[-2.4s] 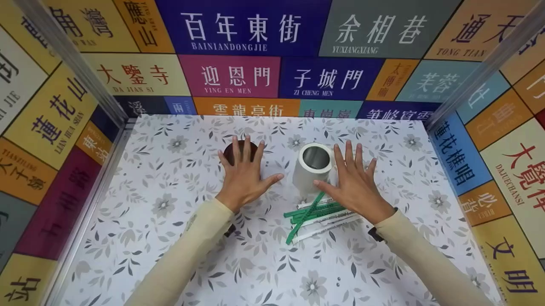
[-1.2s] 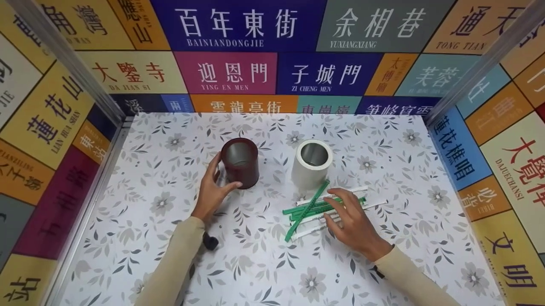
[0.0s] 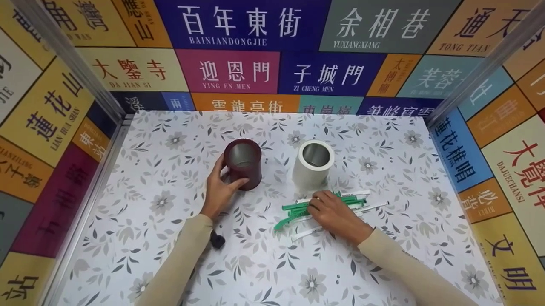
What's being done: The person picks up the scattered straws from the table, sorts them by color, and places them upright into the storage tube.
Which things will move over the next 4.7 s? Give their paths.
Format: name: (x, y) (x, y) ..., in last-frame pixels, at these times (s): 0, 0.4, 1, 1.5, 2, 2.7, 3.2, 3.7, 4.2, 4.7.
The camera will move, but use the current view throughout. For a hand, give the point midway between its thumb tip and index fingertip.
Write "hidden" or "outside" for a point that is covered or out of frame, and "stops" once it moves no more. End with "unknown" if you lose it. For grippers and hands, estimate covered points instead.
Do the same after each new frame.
green wrapped straw: (300, 212) (305, 201) (294, 178) (277, 141) (262, 141) (256, 158) stops
right hand: (317, 203) (312, 198) (298, 178) (281, 145) (265, 141) (276, 168) (300, 199) (321, 203) (326, 205) (329, 199)

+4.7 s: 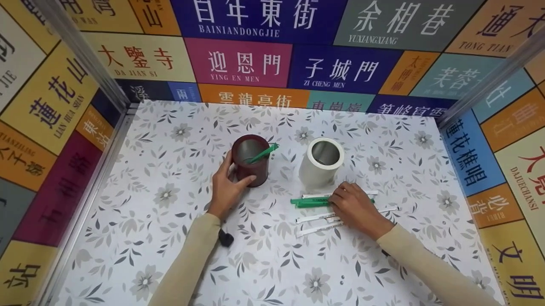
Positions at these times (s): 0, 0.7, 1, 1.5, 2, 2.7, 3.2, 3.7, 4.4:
green wrapped straw: (328, 203) (325, 193) (319, 184) (314, 152) (303, 126) (274, 138) (264, 150) stops
right hand: (336, 198) (329, 191) (325, 184) (318, 154) (307, 127) (281, 134) (293, 142) (309, 185) (332, 200)

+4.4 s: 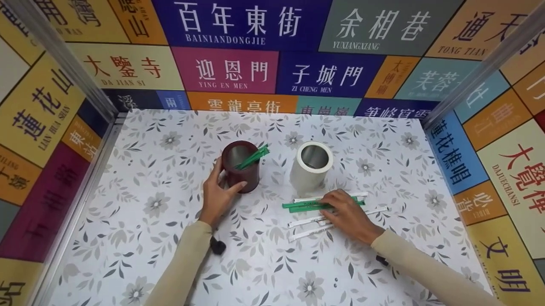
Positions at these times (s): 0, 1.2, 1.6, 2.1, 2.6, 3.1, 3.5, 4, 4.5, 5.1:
green wrapped straw: (318, 204) (319, 202) (316, 200) (303, 184) (303, 166) (301, 140) (291, 127) (273, 124) (258, 154) (258, 154)
right hand: (323, 203) (328, 199) (324, 197) (313, 188) (307, 169) (302, 145) (291, 130) (273, 125) (281, 135) (302, 195)

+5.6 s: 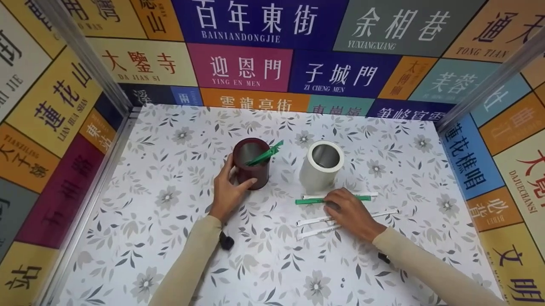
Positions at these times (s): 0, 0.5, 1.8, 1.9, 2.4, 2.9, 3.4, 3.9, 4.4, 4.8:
green wrapped straw: (332, 200) (338, 201) (319, 160) (319, 151) (314, 116) (278, 136) (265, 154) stops
left hand: (250, 161) (250, 161) (251, 161) (251, 161) (251, 160) (250, 161) (250, 161) (250, 161) (248, 174) (274, 191)
right hand: (328, 201) (338, 197) (323, 159) (324, 150) (319, 115) (288, 130) (314, 137) (345, 148) (357, 169) (355, 184)

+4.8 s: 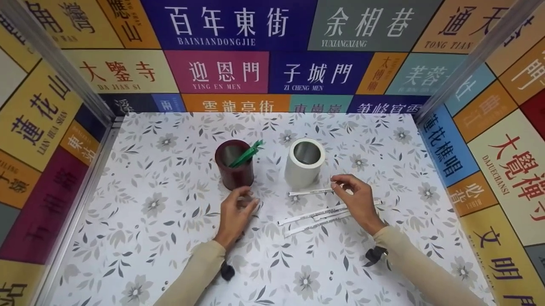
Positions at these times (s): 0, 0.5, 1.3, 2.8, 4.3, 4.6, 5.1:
white paper-wrapped straw: (318, 223) (318, 223) (318, 224) (330, 215) (333, 150) (325, 158) (325, 159)
left hand: (260, 190) (282, 179) (295, 161) (305, 158) stops
right hand: (337, 178) (328, 198) (324, 219) (331, 213) (332, 149) (331, 158) (331, 194)

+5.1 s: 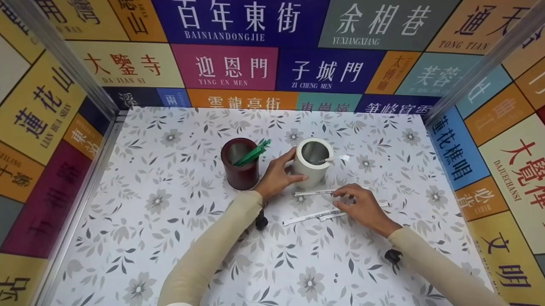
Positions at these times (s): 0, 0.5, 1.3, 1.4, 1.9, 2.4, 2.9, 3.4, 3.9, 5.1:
white paper-wrapped straw: (354, 212) (355, 213) (353, 215) (354, 213) (361, 175) (369, 133) (352, 125) (328, 159) stops
right hand: (338, 195) (351, 210) (360, 208) (360, 207) (370, 179) (370, 138) (350, 129) (350, 143) (352, 174) (335, 210)

